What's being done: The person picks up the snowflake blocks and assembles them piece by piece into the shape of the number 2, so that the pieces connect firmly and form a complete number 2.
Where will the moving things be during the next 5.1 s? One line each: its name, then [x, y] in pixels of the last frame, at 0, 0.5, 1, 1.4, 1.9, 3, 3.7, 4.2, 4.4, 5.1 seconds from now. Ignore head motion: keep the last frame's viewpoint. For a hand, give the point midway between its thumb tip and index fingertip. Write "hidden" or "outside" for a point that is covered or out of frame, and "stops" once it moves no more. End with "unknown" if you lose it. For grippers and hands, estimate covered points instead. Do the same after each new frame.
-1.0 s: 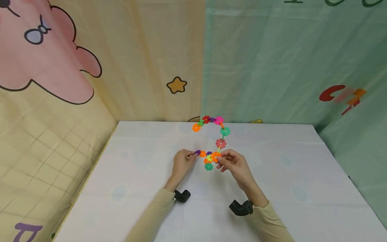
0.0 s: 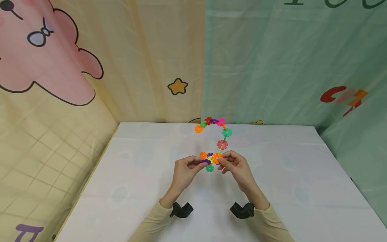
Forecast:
multicolored snowflake block chain: [223, 145] [224, 145] [223, 147] [223, 148] [223, 146] [226, 142] stops
purple snowflake block: [206, 161] [212, 163] [213, 166] [213, 166] [214, 167] [218, 163] [221, 161] [221, 161] [220, 161] [217, 162]
green snowflake block: [209, 168] [209, 168] hidden hidden hidden [208, 167] [200, 169] [204, 163] [210, 166] [212, 168]
left hand: [205, 164] [209, 166] [210, 170] [211, 171] [213, 171] [207, 169] [198, 172] [203, 166] [207, 169] [209, 171]
right hand: [219, 160] [218, 160] [216, 163] [217, 165] [218, 163] [223, 157] [226, 155] [226, 155] [225, 155] [223, 156]

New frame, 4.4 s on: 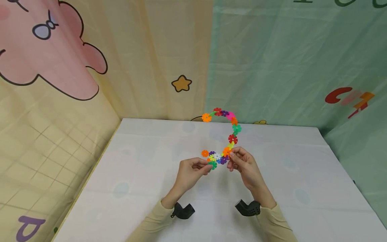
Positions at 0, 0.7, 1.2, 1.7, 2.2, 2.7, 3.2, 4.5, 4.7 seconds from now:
multicolored snowflake block chain: [233, 139] [233, 140] [233, 140] [232, 142] [233, 144] [235, 145] [231, 145] stops
purple snowflake block: [223, 160] [220, 161] [220, 160] [220, 163] [220, 164] [220, 163] [218, 164] stops
right hand: [229, 154] [226, 155] [226, 155] [224, 158] [224, 161] [225, 162] [223, 161] [219, 161] [220, 161]

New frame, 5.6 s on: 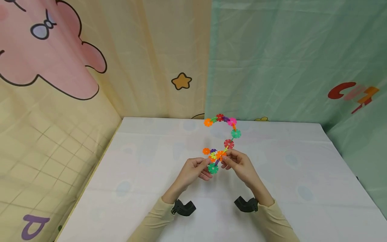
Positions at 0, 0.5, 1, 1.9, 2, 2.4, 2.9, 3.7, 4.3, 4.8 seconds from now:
multicolored snowflake block chain: [229, 144] [216, 151] [202, 162] stops
purple snowflake block: [216, 162] hidden hidden [193, 181] [193, 181] [193, 179] [193, 179] hidden hidden hidden
green snowflake block: [213, 168] [204, 178] [193, 189] [191, 188] [190, 187] [190, 186] stops
left hand: [210, 165] [210, 170] [197, 180] [188, 184] stops
right hand: [221, 159] [210, 167] [198, 179] [206, 168] [213, 160] [216, 155] [202, 169] [193, 182] stops

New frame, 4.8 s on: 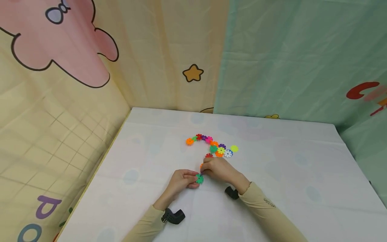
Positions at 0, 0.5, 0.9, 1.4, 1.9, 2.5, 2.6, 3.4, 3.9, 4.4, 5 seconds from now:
white snowflake block: [229, 153] [229, 153] [229, 153] [229, 153] [229, 153] [229, 153] [229, 153] [229, 151] [224, 163] [207, 169] [205, 172]
right hand: [201, 174] [203, 174] [203, 175] [203, 175] [203, 176] [212, 164] [215, 165] [225, 153] [222, 166] [209, 173] [207, 176]

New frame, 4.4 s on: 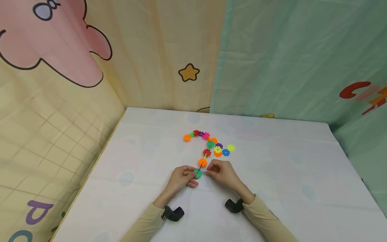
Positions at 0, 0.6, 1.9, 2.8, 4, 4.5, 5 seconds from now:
green snowflake block: [198, 173] [196, 174] [190, 176] [188, 174] stops
white snowflake block: [204, 170] [202, 173] [196, 175] stops
yellow snowflake block: [218, 149] [218, 149] [221, 147] [229, 156] [204, 174] stops
right hand: [206, 174] [204, 176] [218, 149] [229, 156] [205, 175] [203, 173] [201, 175]

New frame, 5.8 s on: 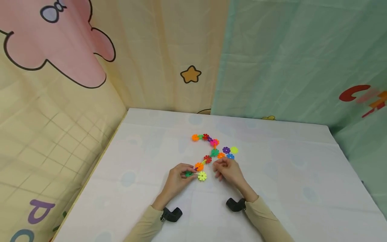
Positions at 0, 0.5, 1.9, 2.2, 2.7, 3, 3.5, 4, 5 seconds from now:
green snowflake block: [188, 174] [190, 175] [191, 176] [192, 176] [194, 173] stops
orange snowflake block: [216, 142] [216, 142] [218, 143] [226, 149] [229, 152] [228, 153] [216, 172] stops
orange snowflake block: [221, 156] [222, 154] hidden [237, 161] [240, 164] stops
purple snowflake block: [226, 150] [225, 148] hidden [230, 156] [232, 159] stops
blue snowflake block: [230, 157] [229, 154] hidden hidden hidden hidden [241, 156] stops
left hand: [195, 176] [193, 175] [194, 177] [196, 176] [198, 174] [202, 175] [208, 175] stops
right hand: [213, 166] [221, 154] [220, 147] [229, 152] [228, 154] [228, 154] [217, 174] [217, 174] [215, 177]

